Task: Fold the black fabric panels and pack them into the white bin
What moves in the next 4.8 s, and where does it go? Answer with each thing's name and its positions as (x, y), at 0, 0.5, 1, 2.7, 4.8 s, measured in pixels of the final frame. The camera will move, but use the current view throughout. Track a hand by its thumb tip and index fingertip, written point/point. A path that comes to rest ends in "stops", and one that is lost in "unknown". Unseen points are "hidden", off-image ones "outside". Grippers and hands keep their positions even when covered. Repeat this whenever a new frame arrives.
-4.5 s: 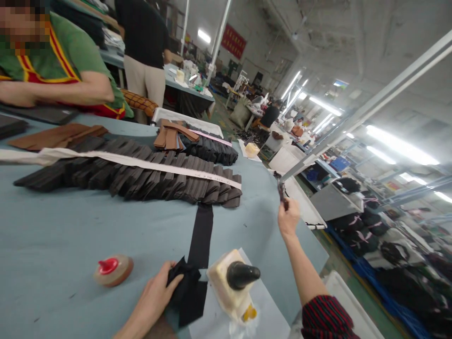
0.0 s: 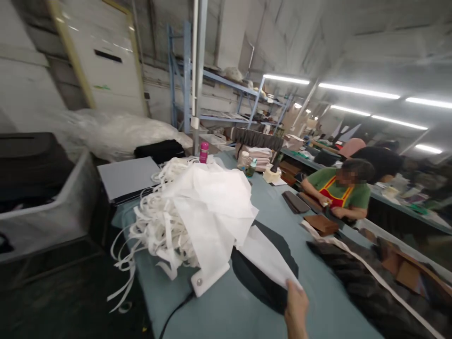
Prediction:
black fabric pieces: (182, 288) (141, 234) (192, 196) (160, 190) (176, 187)
small white fabric sheet: (267, 256) (273, 189) (202, 201) hidden hidden
large white fabric sheets: (212, 209) (212, 209) (212, 209) (201, 179) (204, 184)
right hand: (289, 277)/(292, 284) (262, 200)/(264, 196) (196, 207)/(210, 192) (216, 180)/(218, 177) (236, 180)/(237, 180)

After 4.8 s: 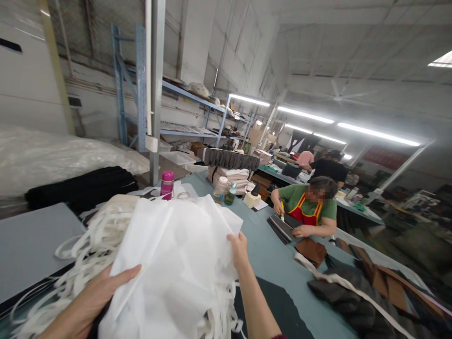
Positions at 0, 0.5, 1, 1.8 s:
black fabric pieces: (101, 318) (110, 333) (157, 270) (51, 297)
large white fabric sheets: (173, 264) (145, 250) (150, 229) (2, 301)
left hand: (146, 267)/(141, 256) (136, 248)/(139, 242) (99, 267)/(98, 233) outside/(44, 263)
right hand: (227, 237)/(228, 233) (89, 330)/(132, 250) (166, 256)/(153, 227) (91, 275)/(95, 234)

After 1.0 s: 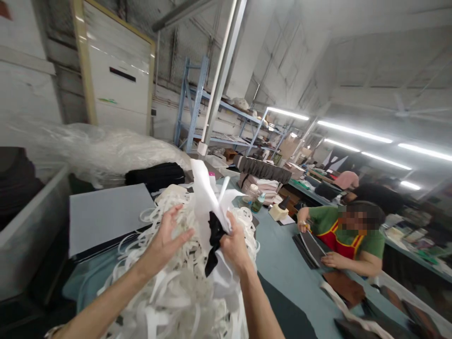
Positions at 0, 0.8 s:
black fabric pieces: (214, 241) (174, 233)
large white fabric sheets: (214, 212) (168, 225)
left hand: (189, 226)/(185, 206) (161, 229)/(172, 214)
right hand: (220, 234)/(214, 211) (187, 229)/(191, 206)

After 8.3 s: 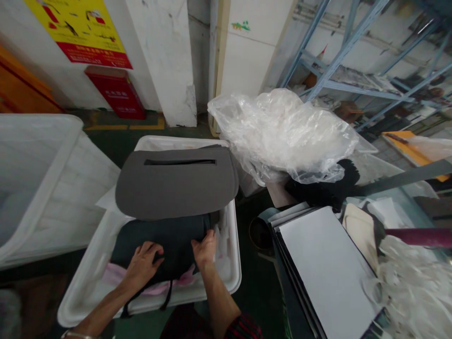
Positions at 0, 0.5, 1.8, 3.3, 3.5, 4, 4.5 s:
pink fabric strip: (157, 286) (157, 286) (157, 286) (163, 278) (165, 273) (162, 283) (160, 286)
left hand: (160, 257)/(162, 255) (160, 257)/(162, 255) (164, 272)/(167, 272) (166, 274)/(153, 287) (171, 268)/(164, 277) (176, 264)/(173, 269) (172, 267)/(169, 273)
right hand: (196, 240)/(203, 231) (200, 244)/(205, 234) (195, 244)/(196, 236) (195, 252)/(201, 242) (195, 252)/(200, 242) (195, 250)/(202, 238) (194, 245)/(201, 233)

